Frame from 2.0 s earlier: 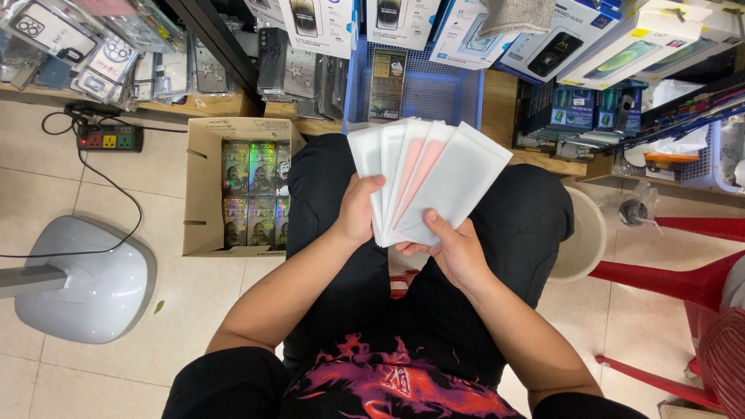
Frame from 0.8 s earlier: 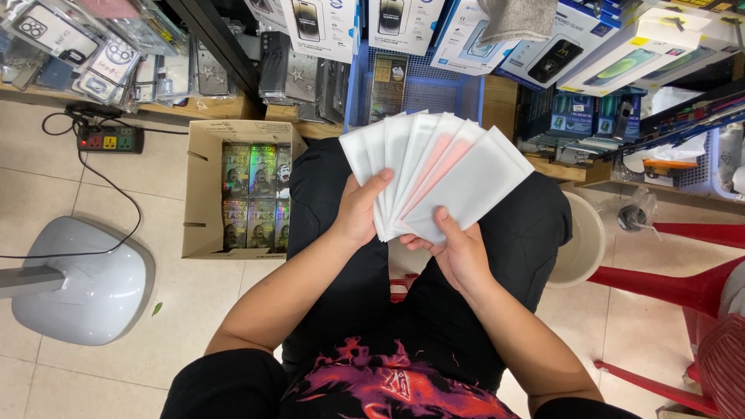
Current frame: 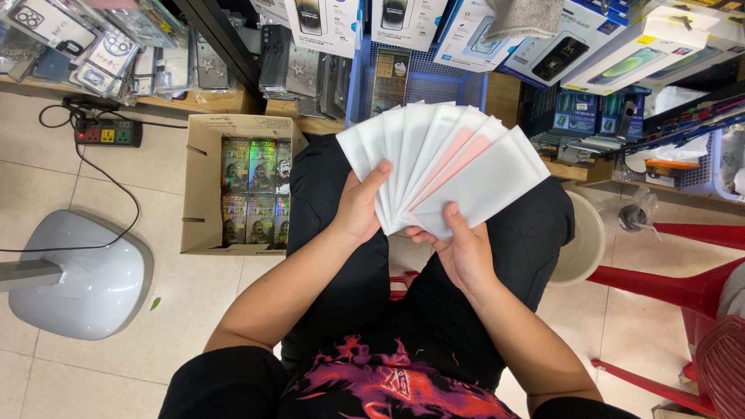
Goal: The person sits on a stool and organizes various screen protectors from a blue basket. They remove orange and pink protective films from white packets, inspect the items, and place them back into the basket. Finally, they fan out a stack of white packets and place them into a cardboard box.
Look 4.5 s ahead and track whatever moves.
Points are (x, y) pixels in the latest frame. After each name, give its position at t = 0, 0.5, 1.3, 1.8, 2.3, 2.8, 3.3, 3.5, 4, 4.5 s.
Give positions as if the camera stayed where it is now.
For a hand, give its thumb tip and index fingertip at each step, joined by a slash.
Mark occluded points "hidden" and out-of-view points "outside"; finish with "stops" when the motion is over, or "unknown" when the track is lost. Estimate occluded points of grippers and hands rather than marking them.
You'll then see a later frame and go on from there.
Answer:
stack of white packets: (433, 170) (434, 167) (443, 157) (408, 174) (280, 153) (281, 162) (324, 163) (501, 81) (572, 133) (565, 119)
left hand: (391, 157)/(399, 146) (383, 158)/(398, 147) (365, 156)/(382, 131) (416, 182)/(399, 146) (302, 175)/(255, 126) (305, 173)/(279, 144) (341, 178)/(340, 126) (414, 57)/(416, 42) (417, 98)/(382, 64) (394, 102)/(381, 94)
right hand: (453, 199)/(431, 201) (461, 199)/(438, 199) (470, 195)/(446, 193) (408, 209)/(452, 160) (432, 119)/(427, 81) (317, 179)/(307, 126) (333, 173)/(334, 142) (451, 111)/(480, 82) (568, 129)/(564, 128) (556, 116)/(550, 117)

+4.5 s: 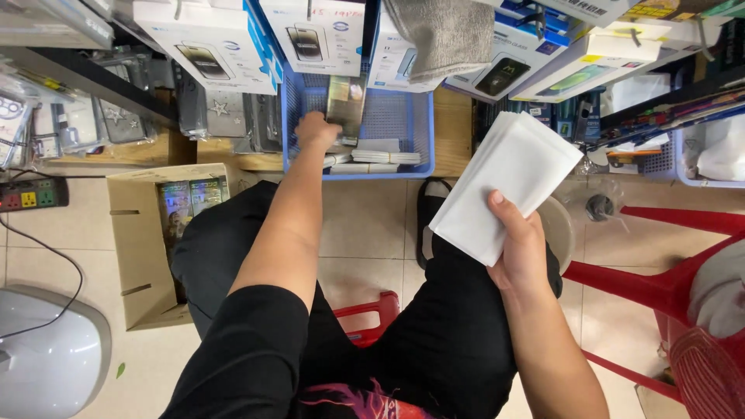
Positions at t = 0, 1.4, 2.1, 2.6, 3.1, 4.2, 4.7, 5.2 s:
stack of white packets: (506, 186) (421, 266) (431, 260) (382, 293) (384, 284) (385, 298) stops
black and gold holographic screen protector box: (343, 107) (338, 183) (343, 225) (318, 189) (300, 171) (306, 169) (325, 174) (297, 169)
left hand: (339, 130)/(323, 120) (335, 241)/(326, 187) (331, 253)/(327, 205) (335, 248)/(317, 202) (336, 247)/(315, 203) (331, 249)/(313, 210) (341, 256)/(323, 212) (333, 245)/(309, 208)
right hand: (495, 187)/(491, 181) (399, 284)/(407, 263) (434, 271)/(403, 247) (379, 303)/(367, 281) (375, 292)/(368, 277) (373, 313)/(363, 293) (378, 316)/(365, 298) (377, 331)/(398, 224)

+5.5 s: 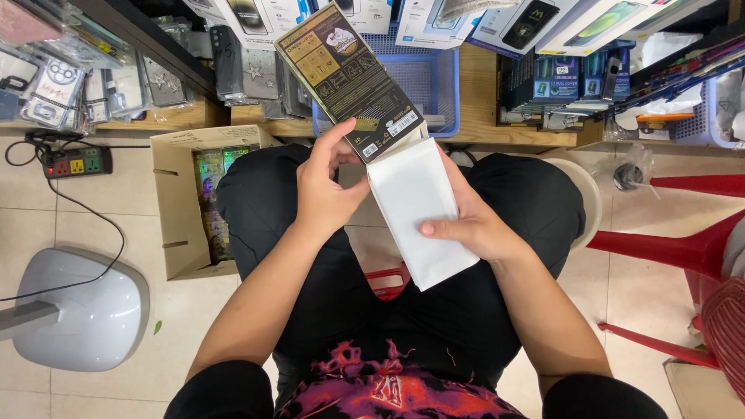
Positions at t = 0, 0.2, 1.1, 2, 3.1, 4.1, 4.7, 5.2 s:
stack of white packets: (421, 214) (420, 211) (421, 208) (428, 217) (419, 205) (397, 167) (410, 158) (412, 149)
black and gold holographic screen protector box: (348, 83) (349, 87) (353, 85) (361, 90) (365, 95) (324, 83) (359, 107) (341, 150)
left hand: (374, 173)/(350, 123) (376, 172)/(351, 120) (377, 176)/(352, 121) (375, 181)/(366, 136) (390, 189)/(367, 152) (367, 154)/(340, 137) (370, 160)/(303, 111) (379, 185)/(369, 164)
right hand: (412, 234)/(423, 142) (417, 225)/(447, 134) (417, 229)/(430, 145) (419, 226)/(426, 147) (424, 211)/(432, 156) (431, 176)/(434, 159) (448, 162)/(455, 146) (461, 153)/(447, 131)

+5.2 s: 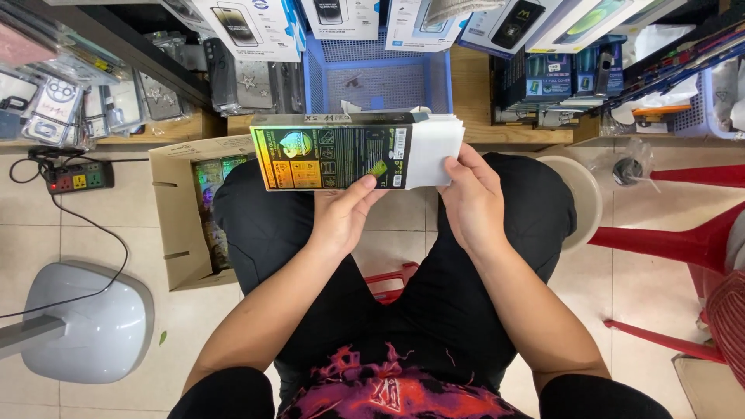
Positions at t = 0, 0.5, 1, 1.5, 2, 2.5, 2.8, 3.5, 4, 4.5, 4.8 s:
stack of white packets: (402, 152) (432, 154) hidden hidden hidden hidden hidden hidden hidden hidden hidden
black and gold holographic screen protector box: (333, 155) (347, 168) (340, 160) (351, 157) (353, 159) (353, 163) (355, 167) (349, 163) (358, 188) (377, 215) (403, 185)
left hand: (373, 188)/(362, 168) (388, 195)/(386, 170) (384, 188)/(379, 163) (383, 189)/(378, 168) (385, 194)/(376, 168) (392, 195)/(373, 162) (393, 201)/(375, 168) (392, 192)/(370, 161) (395, 194)/(374, 166) (381, 191)/(387, 165) (374, 177)/(383, 138)
right hand: (450, 155)/(436, 133) (429, 171)/(425, 157) (422, 180)/(422, 164) (415, 187)/(468, 132) (423, 175)/(444, 142) (426, 172)/(438, 150) (426, 173)/(438, 150) (419, 180)/(430, 152) (416, 180)/(425, 161) (434, 172)/(408, 160) (435, 149)/(440, 120)

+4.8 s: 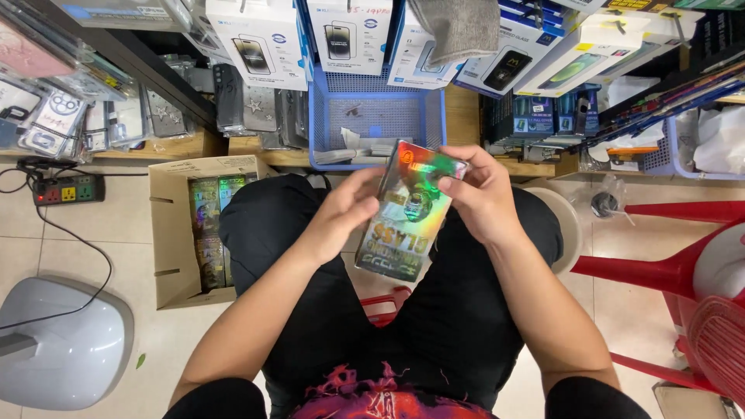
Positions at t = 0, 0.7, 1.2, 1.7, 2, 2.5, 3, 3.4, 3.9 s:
black and gold holographic screen protector box: (409, 211) (379, 155) (367, 177) (369, 169) (361, 195) (372, 165) (369, 191) (326, 156) (322, 160)
gray cloth: (459, 29) (481, 35) (384, 128) (385, 126) (371, 142) (398, 124) (389, 151) (413, 136) (446, 25)
left hand: (383, 202)/(391, 168) (378, 170)/(367, 143) (377, 176)/(369, 169) (377, 178)/(364, 162) (379, 185)/(362, 198) (374, 176)/(356, 154) (387, 187)/(376, 171) (317, 129)/(301, 125) (302, 136)/(263, 109)
right hand: (439, 179)/(444, 154) (491, 49)/(510, 30) (395, 174)/(383, 124) (403, 160)/(386, 124) (368, 191)/(358, 148) (414, 147)/(401, 116) (387, 186)/(368, 149) (422, 94)/(440, 111) (480, 28)/(473, 32)

